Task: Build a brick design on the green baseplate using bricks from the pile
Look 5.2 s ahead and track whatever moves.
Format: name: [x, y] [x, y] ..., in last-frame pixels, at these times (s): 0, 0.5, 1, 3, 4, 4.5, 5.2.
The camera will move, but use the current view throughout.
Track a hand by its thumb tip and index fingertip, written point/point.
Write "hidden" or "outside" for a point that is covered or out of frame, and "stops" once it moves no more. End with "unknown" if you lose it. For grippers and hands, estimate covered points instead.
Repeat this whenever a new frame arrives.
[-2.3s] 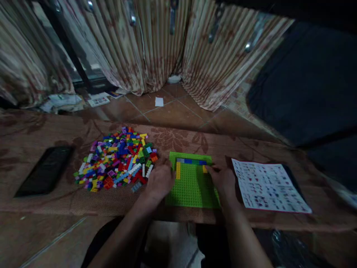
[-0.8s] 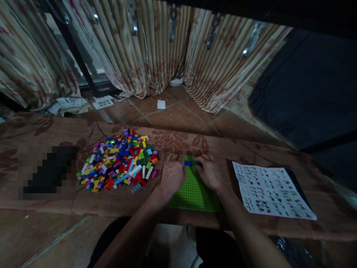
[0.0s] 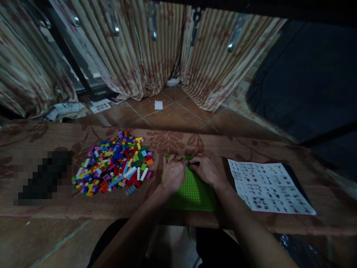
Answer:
short yellow brick: [200, 172] [200, 172] [200, 172] [200, 172] [199, 167] [197, 163] [196, 161]
right hand: [190, 166]/[187, 164] [190, 167]/[187, 164] [206, 162]/[204, 160] [213, 183]/[211, 175] [196, 169]/[201, 170] [198, 164]/[201, 168] [196, 163]/[200, 166]

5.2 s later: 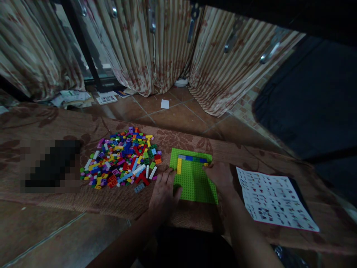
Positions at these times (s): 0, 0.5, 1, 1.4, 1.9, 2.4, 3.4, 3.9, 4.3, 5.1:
left hand: [179, 187]/[177, 172] [179, 186]/[178, 172] [179, 187]/[177, 173] [179, 186]/[177, 173] [179, 186]/[178, 172] [179, 187]/[178, 174] [161, 209]/[167, 197] [129, 194]/[134, 186] [116, 194]/[123, 185] [92, 184]/[96, 175]
right hand: [205, 167]/[208, 170] [204, 167]/[207, 171] [205, 165]/[208, 170] [205, 165]/[207, 169] [204, 164]/[208, 169] [205, 166]/[207, 171] [169, 179]/[165, 179] [151, 154]/[150, 153] [144, 145]/[145, 145] [144, 175]/[143, 169]

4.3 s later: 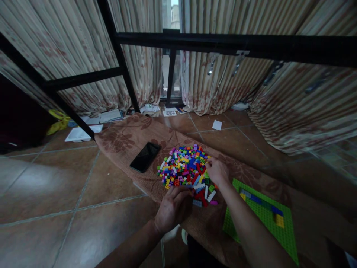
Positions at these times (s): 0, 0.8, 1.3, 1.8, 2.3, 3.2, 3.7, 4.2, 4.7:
gray brick: [197, 203] [197, 203] [197, 203] [193, 207] [290, 240] [278, 226] [281, 226] [280, 227] [275, 222]
left hand: [185, 199]/[191, 193] [168, 181]/[170, 175] [171, 180]/[178, 173] [177, 181]/[179, 174] [222, 226]/[233, 221] [243, 241]/[248, 241] stops
right hand: [208, 163]/[207, 162] [208, 193]/[206, 186] [207, 201]/[203, 197] [197, 212]/[192, 207] [292, 243]/[293, 242] [280, 228]/[284, 232] [281, 227]/[283, 235] [277, 227]/[281, 235] [276, 225]/[280, 232]

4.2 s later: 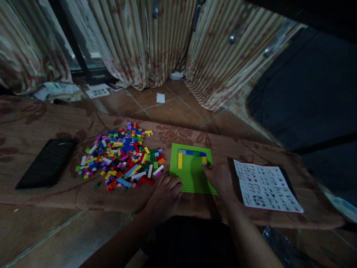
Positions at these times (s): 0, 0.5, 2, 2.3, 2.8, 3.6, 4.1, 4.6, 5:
right hand: [204, 168]/[207, 172] [203, 167]/[206, 169] [213, 175]/[210, 170] [223, 178]/[217, 175] [233, 181]/[227, 179] [230, 180]/[224, 179] stops

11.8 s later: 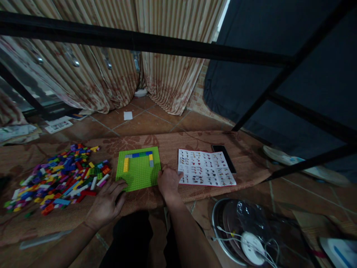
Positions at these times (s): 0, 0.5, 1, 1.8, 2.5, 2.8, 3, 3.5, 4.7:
left hand: [125, 194]/[128, 187] [125, 194]/[128, 187] [125, 194]/[128, 188] [122, 198]/[126, 192] [68, 214]/[74, 204] [64, 201]/[71, 193] [66, 197]/[72, 190] [68, 196]/[70, 191] [70, 194]/[72, 189]
right hand: [164, 172]/[162, 172] [164, 172]/[163, 172] [164, 172]/[163, 172] [151, 172]/[153, 175] [103, 189]/[103, 187] [101, 182]/[102, 178] [100, 175]/[104, 173] [99, 176]/[100, 174] [154, 172]/[157, 170]

